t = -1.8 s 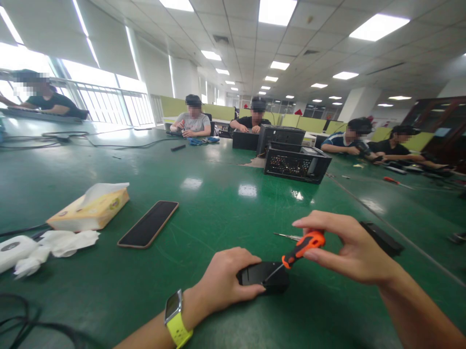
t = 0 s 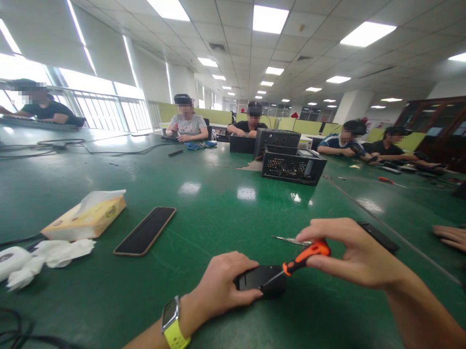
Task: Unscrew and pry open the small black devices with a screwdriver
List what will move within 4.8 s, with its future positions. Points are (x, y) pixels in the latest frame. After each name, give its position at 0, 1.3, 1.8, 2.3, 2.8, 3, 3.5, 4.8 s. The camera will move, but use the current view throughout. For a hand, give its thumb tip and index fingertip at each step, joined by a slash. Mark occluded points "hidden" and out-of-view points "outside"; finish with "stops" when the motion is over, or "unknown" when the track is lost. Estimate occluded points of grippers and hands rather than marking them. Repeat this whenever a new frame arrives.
orange and black screwdriver: (293, 266) (286, 232) (273, 247) stops
clear-handled tester screwdriver: (293, 240) (293, 240) (293, 240) (303, 257) (301, 257) (301, 258) (301, 257) (296, 276)
right hand: (307, 259)/(295, 246) (297, 222)/(295, 222) (301, 251)/(295, 238) (323, 247)/(319, 249) (319, 251)/(316, 251) (319, 250)/(316, 250) (317, 250)/(317, 251) (314, 272)/(322, 272)

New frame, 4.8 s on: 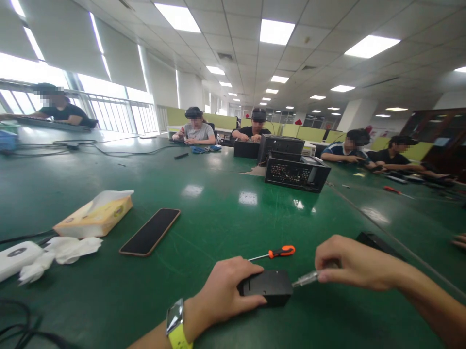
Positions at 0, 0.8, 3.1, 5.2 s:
clear-handled tester screwdriver: (304, 280) (301, 295) hidden hidden
small black device: (267, 287) (267, 288) hidden (340, 222)
left hand: (266, 306)/(264, 274) (268, 306)/(264, 272) (251, 270)/(252, 269) (262, 301)/(262, 271)
right hand: (318, 281)/(326, 282) (306, 300)/(313, 306) unknown

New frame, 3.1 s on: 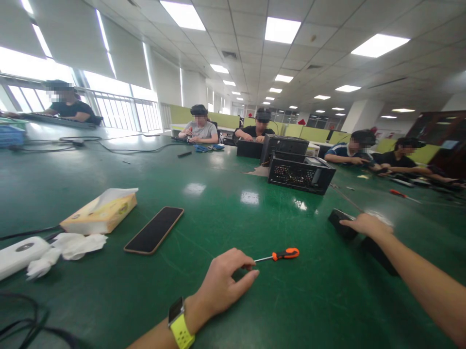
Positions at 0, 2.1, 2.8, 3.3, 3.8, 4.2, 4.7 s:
orange and black screwdriver: (280, 256) (280, 256) (280, 256) (278, 260) (307, 251) (305, 256) (285, 241)
clear-handled tester screwdriver: hidden hidden (288, 246) (288, 263) stops
small black device: (379, 256) hidden (255, 288) (257, 288) (259, 295) (259, 299) (256, 307)
left hand: (255, 271)/(256, 270) (266, 303)/(266, 273) (262, 315)/(262, 282) (256, 301)/(261, 280) (257, 305)/(261, 281) (257, 305)/(261, 280) (255, 300)/(256, 281)

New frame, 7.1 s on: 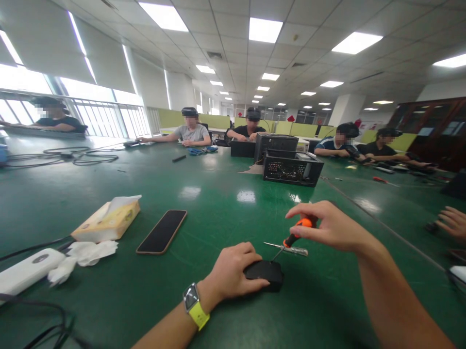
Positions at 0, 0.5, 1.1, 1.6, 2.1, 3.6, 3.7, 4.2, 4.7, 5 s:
orange and black screwdriver: (291, 239) (287, 235) (287, 236) (275, 245) (277, 247) (280, 254) (277, 252) (278, 253) (279, 251) (283, 255)
right hand: (292, 230)/(287, 223) (293, 228)/(286, 219) (292, 226)/(290, 220) (281, 234)/(279, 229) (281, 234)/(280, 230) (280, 253)/(291, 246) (280, 251)/(289, 244) (286, 251)/(296, 247) (288, 246)/(286, 240) (284, 247)/(306, 245)

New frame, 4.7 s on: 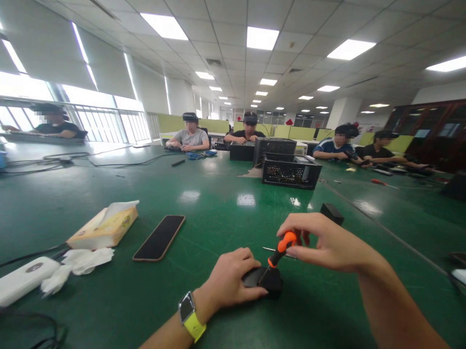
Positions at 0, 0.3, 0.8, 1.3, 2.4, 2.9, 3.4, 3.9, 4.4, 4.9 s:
orange and black screwdriver: (276, 257) (280, 261) (278, 258) (278, 254) (285, 254) (291, 238) stops
clear-handled tester screwdriver: (286, 255) (286, 255) (286, 255) (286, 255) (286, 255) (286, 255) (286, 255) (300, 264) stops
right hand: (286, 252)/(284, 245) (282, 253)/(304, 251) (281, 252)/(298, 249) (284, 246)/(291, 246) (300, 245)/(294, 236) (300, 243)/(300, 241) (291, 257)/(292, 255) (309, 267)/(308, 264) stops

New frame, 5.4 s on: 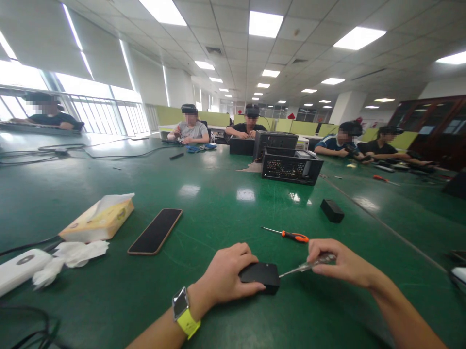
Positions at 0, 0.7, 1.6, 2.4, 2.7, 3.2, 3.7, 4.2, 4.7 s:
clear-handled tester screwdriver: (304, 267) (288, 277) (288, 254) (271, 249) stops
small black device: (258, 277) (258, 274) (259, 276) (256, 275) (256, 275) (265, 268) (328, 221) (326, 216) (326, 216)
left hand: (264, 290)/(258, 266) (262, 287)/(257, 266) (262, 289)/(258, 268) (256, 291)/(252, 268) (257, 292)/(252, 267) (254, 271)/(250, 251) (248, 255)/(247, 248) (249, 255)/(247, 249) (266, 285)/(264, 269)
right hand: (313, 271)/(313, 269) (297, 289)/(300, 284) (291, 257)/(291, 253) (271, 291)/(265, 266) (270, 292)/(267, 267) (277, 279)/(274, 260) (328, 221)/(336, 223) (323, 214)/(338, 217) (341, 213)/(345, 213)

